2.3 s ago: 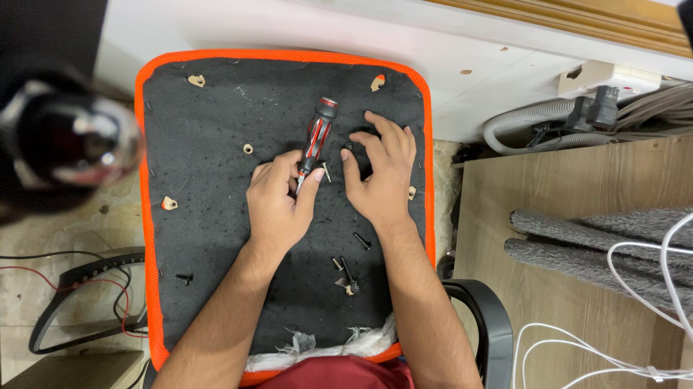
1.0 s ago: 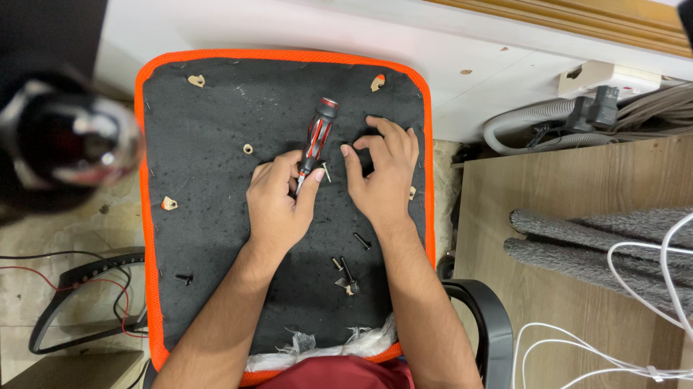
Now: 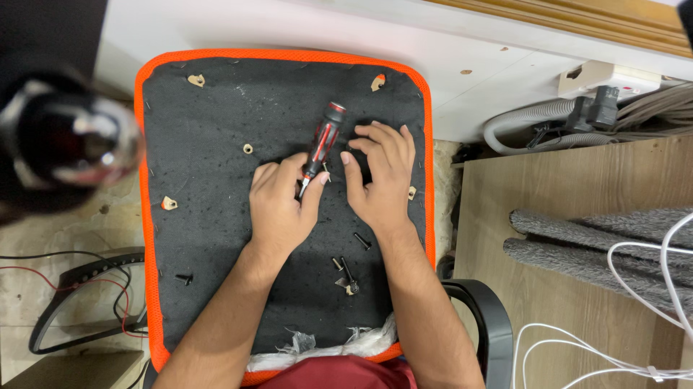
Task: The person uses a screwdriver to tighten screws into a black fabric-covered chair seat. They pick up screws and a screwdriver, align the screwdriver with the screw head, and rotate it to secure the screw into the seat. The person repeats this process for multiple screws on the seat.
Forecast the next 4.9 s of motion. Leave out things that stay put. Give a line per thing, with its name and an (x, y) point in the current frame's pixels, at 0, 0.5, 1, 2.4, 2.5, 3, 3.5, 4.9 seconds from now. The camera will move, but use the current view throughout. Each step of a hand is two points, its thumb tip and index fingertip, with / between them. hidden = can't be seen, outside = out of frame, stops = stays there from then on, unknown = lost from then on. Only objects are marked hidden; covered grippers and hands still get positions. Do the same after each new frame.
red and black screwdriver: (322, 145) (358, 166) (380, 160) (347, 174) (347, 173) (349, 171) (348, 169) (334, 162)
left hand: (325, 173)/(312, 160) (343, 194)/(332, 170) (302, 174)/(292, 169) (298, 176)/(291, 170) (297, 174)/(292, 169) (305, 175)/(298, 167) (294, 175)/(295, 163) (294, 172)/(275, 158)
right hand: (346, 156)/(350, 146) (351, 170)/(360, 147) (392, 156)/(400, 142) (332, 180)/(341, 163) (333, 179)/(343, 162) (400, 174)/(364, 158) (399, 152)/(362, 147) (393, 157)/(332, 155)

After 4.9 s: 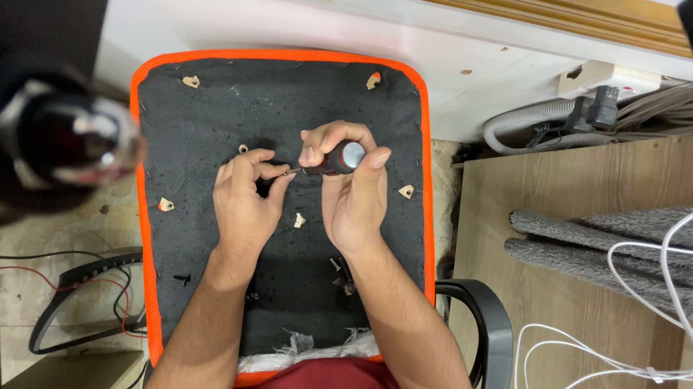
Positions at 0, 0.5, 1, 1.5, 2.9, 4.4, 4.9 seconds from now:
red and black screwdriver: (329, 161) (329, 173) (327, 163) (328, 162) (355, 188) (391, 159) (354, 174)
left hand: (290, 171)/(271, 157) (294, 173)/(276, 155) (286, 182)/(284, 155) (285, 179)/(283, 151) (287, 175)/(273, 165) (273, 162)/(260, 145) (269, 161)/(259, 140)
right hand: (386, 156)/(326, 153) (387, 164)/(321, 160) (358, 176)/(326, 137) (343, 174)/(330, 140) (309, 175)/(337, 149) (352, 159)/(377, 133) (313, 176)/(333, 149)

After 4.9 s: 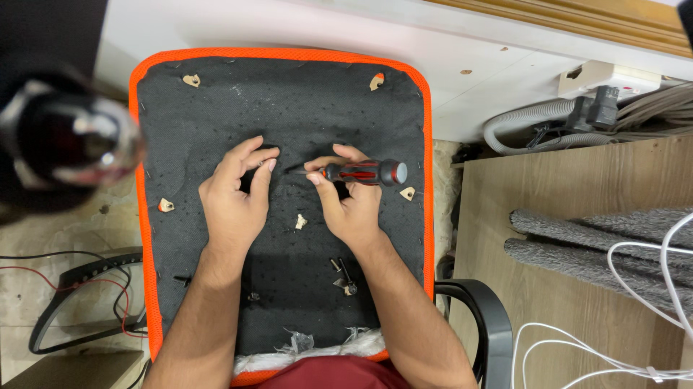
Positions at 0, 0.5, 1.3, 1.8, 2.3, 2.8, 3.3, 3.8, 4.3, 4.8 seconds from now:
red and black screwdriver: (355, 173) (350, 175) (384, 188) (413, 169) (407, 168) (385, 152) (392, 135) (389, 128) (379, 150) (382, 142)
left hand: (270, 160)/(259, 139) (270, 161)/(263, 139) (255, 154)/(250, 137) (270, 170)/(278, 149) (294, 180)/(294, 165) (333, 195)/(327, 165) stops
right hand: (314, 175)/(333, 148) (310, 177)/(325, 157) (337, 160)/(342, 146) (368, 147)/(374, 137) (366, 146)/(368, 145) (345, 144)/(354, 136) (361, 143)/(367, 127) (362, 145)/(369, 133) (349, 146)/(354, 141) (358, 147)/(359, 136)

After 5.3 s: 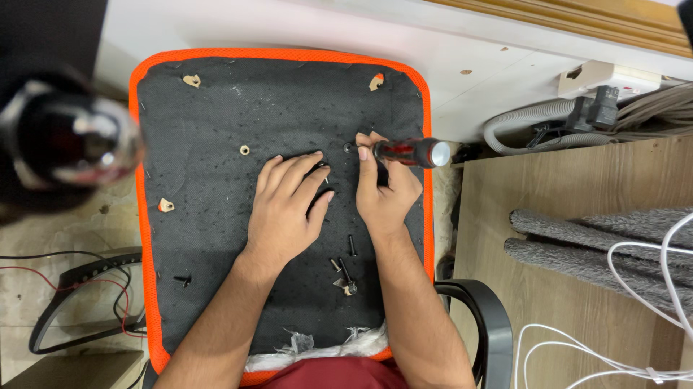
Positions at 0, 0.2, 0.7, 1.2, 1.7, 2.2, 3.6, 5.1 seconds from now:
red and black screwdriver: (402, 151) (393, 151) (332, 197) (279, 153) (302, 155) (307, 154) stops
left hand: (330, 194)/(326, 169) (328, 192)/(325, 169) (338, 199)/(311, 154) (294, 172)/(276, 156) (312, 175)/(294, 151) (313, 180)/(297, 154) stops
right hand: (366, 149)/(369, 140) (361, 149)/(364, 144) (326, 173)/(333, 157) (351, 146)/(365, 128) (350, 162)/(347, 133) (341, 156)/(359, 129) (347, 153)/(357, 130) (348, 162)/(339, 141)

